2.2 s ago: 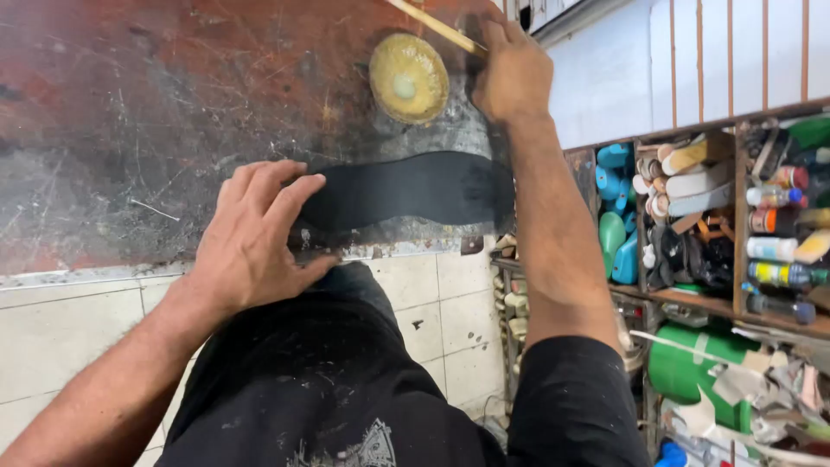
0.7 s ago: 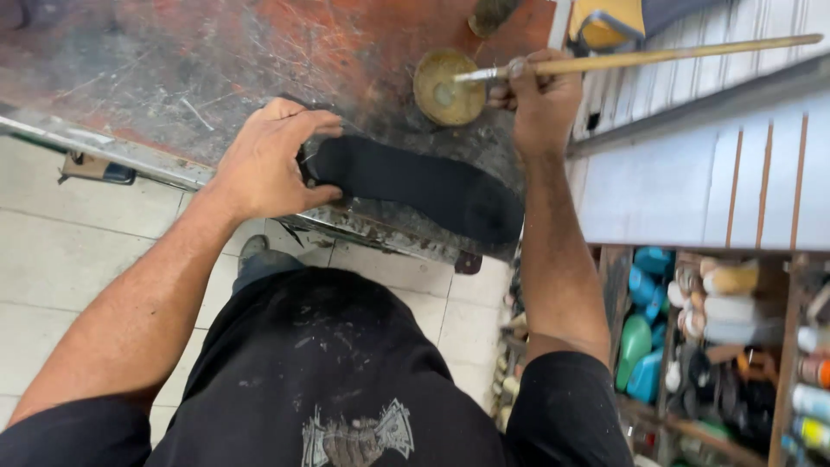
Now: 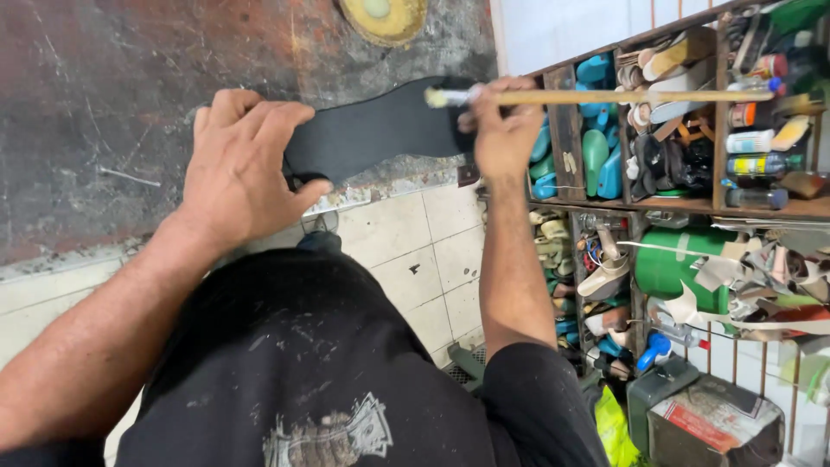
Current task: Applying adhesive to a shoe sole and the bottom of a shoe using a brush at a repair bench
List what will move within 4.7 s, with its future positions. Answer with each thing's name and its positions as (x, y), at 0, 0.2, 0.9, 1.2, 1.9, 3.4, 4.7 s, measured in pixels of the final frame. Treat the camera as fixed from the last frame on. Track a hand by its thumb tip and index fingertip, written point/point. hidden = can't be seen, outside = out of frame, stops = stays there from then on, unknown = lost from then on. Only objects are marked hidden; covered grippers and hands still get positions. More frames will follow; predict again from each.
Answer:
long wooden-handled glue brush: (603, 97) (620, 98) (638, 91) (623, 124) (601, 107) (592, 94) (623, 147)
left hand: (322, 190)/(306, 114) (319, 185)/(300, 117) (326, 187)/(310, 122) (326, 191)/(309, 121) (317, 188)/(300, 124) (318, 184)/(297, 127) (315, 187)/(294, 135)
right hand: (481, 88)/(490, 91) (488, 90)/(498, 96) (505, 91)/(518, 93) (503, 130)/(518, 134) (467, 84)/(481, 96) (455, 125)/(465, 116) (493, 108)/(496, 115)

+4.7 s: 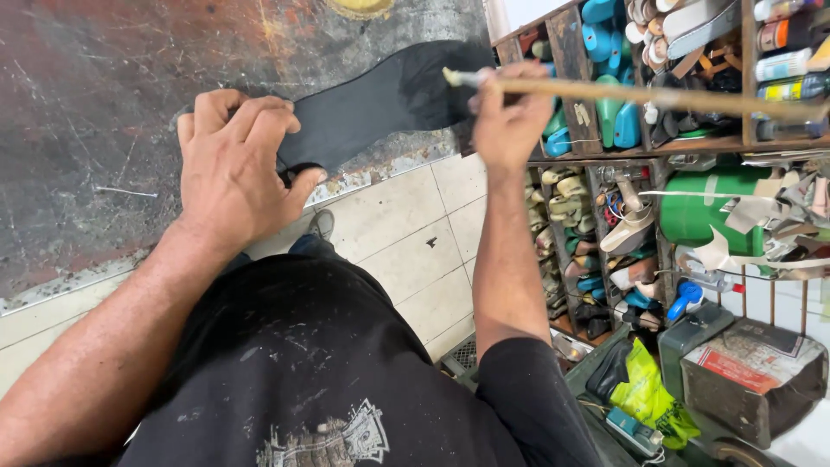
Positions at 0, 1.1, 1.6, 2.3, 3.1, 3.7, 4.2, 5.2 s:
long wooden-handled glue brush: (635, 95) outside (573, 65) (570, 49) (610, 98) (569, 117) (600, 40) (449, 39)
left hand: (317, 179)/(288, 129) (319, 180)/(287, 119) (313, 182)/(286, 111) (312, 181)/(288, 117) stops
right hand: (490, 71)/(494, 78) outside (426, 80)/(448, 81) (405, 88)/(417, 89) (461, 105)/(479, 109) (406, 131)/(426, 132) (436, 45)/(446, 47) (381, 114)/(380, 104)

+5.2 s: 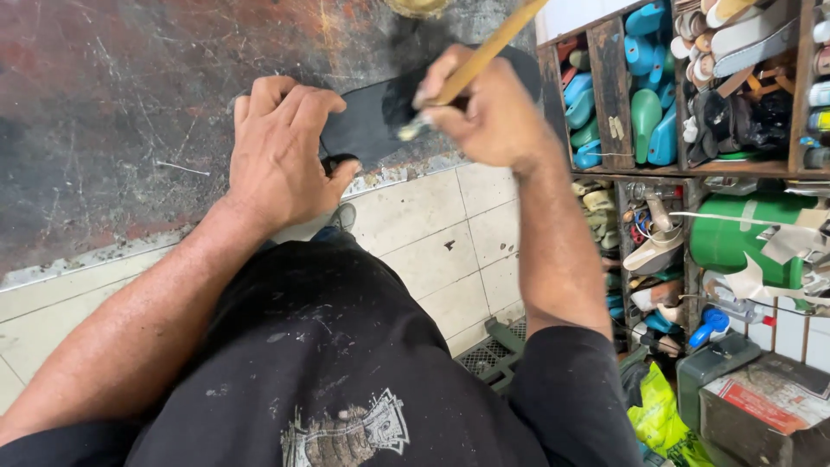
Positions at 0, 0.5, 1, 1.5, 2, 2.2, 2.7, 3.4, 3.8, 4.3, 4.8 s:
long wooden-handled glue brush: (499, 39) (657, 47) (683, 130) (619, 77) (688, 66) (681, 63) (613, 119) outside (571, 97) (594, 87) (552, 57)
left hand: (353, 168)/(335, 108) (351, 169)/(332, 110) (349, 169)/(332, 109) (350, 171)/(331, 112) (350, 171)/(332, 112) (349, 170)/(331, 112) (350, 171)/(331, 111) (351, 175)/(325, 106) (319, 160)/(311, 104) (249, 122)/(258, 94) (254, 117)/(254, 87)
right hand: (423, 110)/(424, 99) (520, 104)/(531, 93) (541, 114)/(560, 112) (471, 61)/(482, 66) (519, 62)/(528, 65) (526, 75)/(545, 80) (437, 105)/(456, 108) outside (403, 111)/(425, 108) (429, 74)/(448, 80) (376, 117)/(397, 114)

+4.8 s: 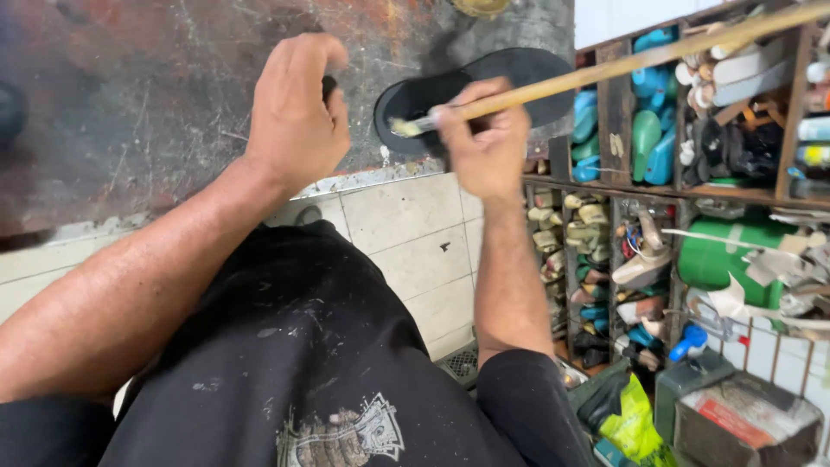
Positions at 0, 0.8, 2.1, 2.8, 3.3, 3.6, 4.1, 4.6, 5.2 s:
long wooden-handled glue brush: (620, 66) (529, 53) (668, 68) (556, 72) (633, 82) (624, 134) (594, 60) (623, 68) outside
left hand: (326, 95)/(337, 65) (327, 100)/(321, 79) (372, 137)/(331, 74) (351, 116)/(330, 87) (370, 127)/(328, 80) (376, 134)/(329, 73) (350, 115)/(327, 88) (371, 129)/(333, 69) (369, 143)/(329, 75)
right hand: (439, 107)/(462, 106) (433, 96)/(447, 88) (518, 62)/(533, 67) (425, 138)/(434, 135) (481, 124)/(495, 116) (464, 135)/(486, 128) (434, 98)/(448, 90) (474, 119)/(493, 117) outside

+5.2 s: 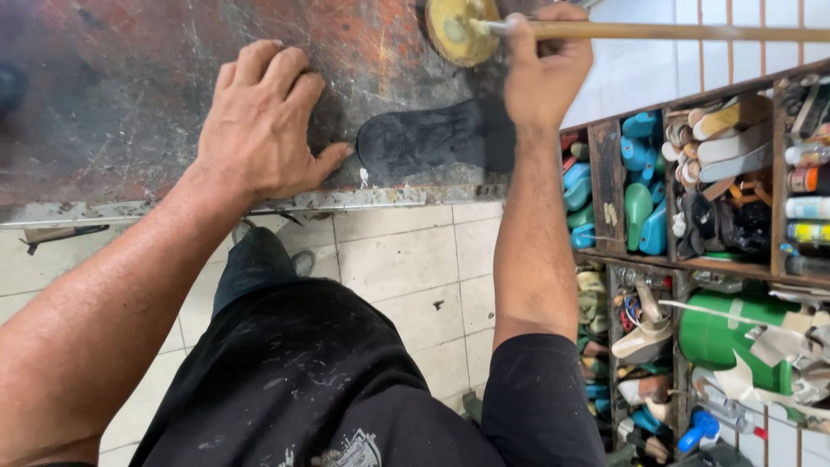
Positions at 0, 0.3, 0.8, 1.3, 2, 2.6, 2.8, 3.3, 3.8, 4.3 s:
long wooden-handled glue brush: (661, 31) (653, 144) (636, 184) (661, 158) (649, 214) (601, 184) (619, 136) (575, 103) (585, 128) (642, 189)
left hand: (346, 155)/(312, 86) (347, 149)/(311, 88) (344, 147)/(310, 89) (345, 147)/(311, 93) (347, 152)/(309, 100) (348, 152)/(311, 90) (348, 150)/(311, 91) (336, 134)/(310, 89) (335, 131)/(310, 92) (337, 127)/(316, 85)
right hand: (519, 16)/(541, 23) (526, 131)/(543, 141) (495, 149)/(511, 158) (539, 149)/(557, 152) (513, 166)/(522, 175) (444, 177)/(465, 175) (487, 109)/(506, 120) (426, 109)/(444, 114) (444, 141)/(463, 139) (523, 163)/(548, 142)

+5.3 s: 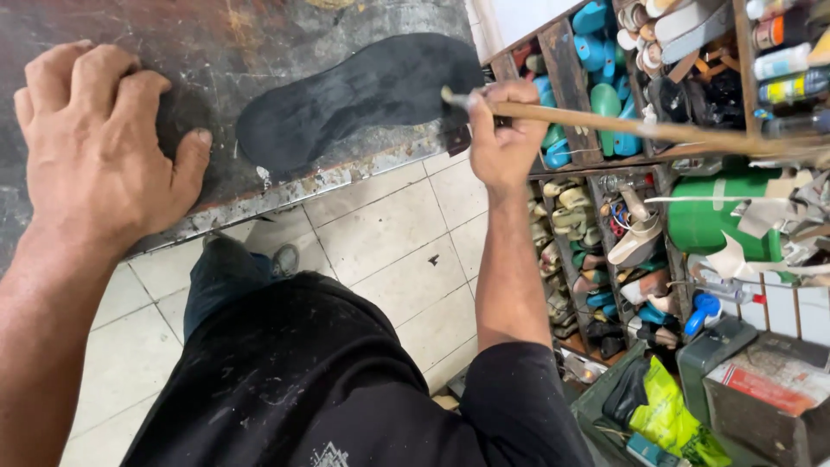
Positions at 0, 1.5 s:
long wooden-handled glue brush: (638, 128) (572, 175)
left hand: (204, 131)/(155, 83) (176, 119)/(133, 61)
right hand: (486, 88)/(499, 97) (418, 139)/(419, 161)

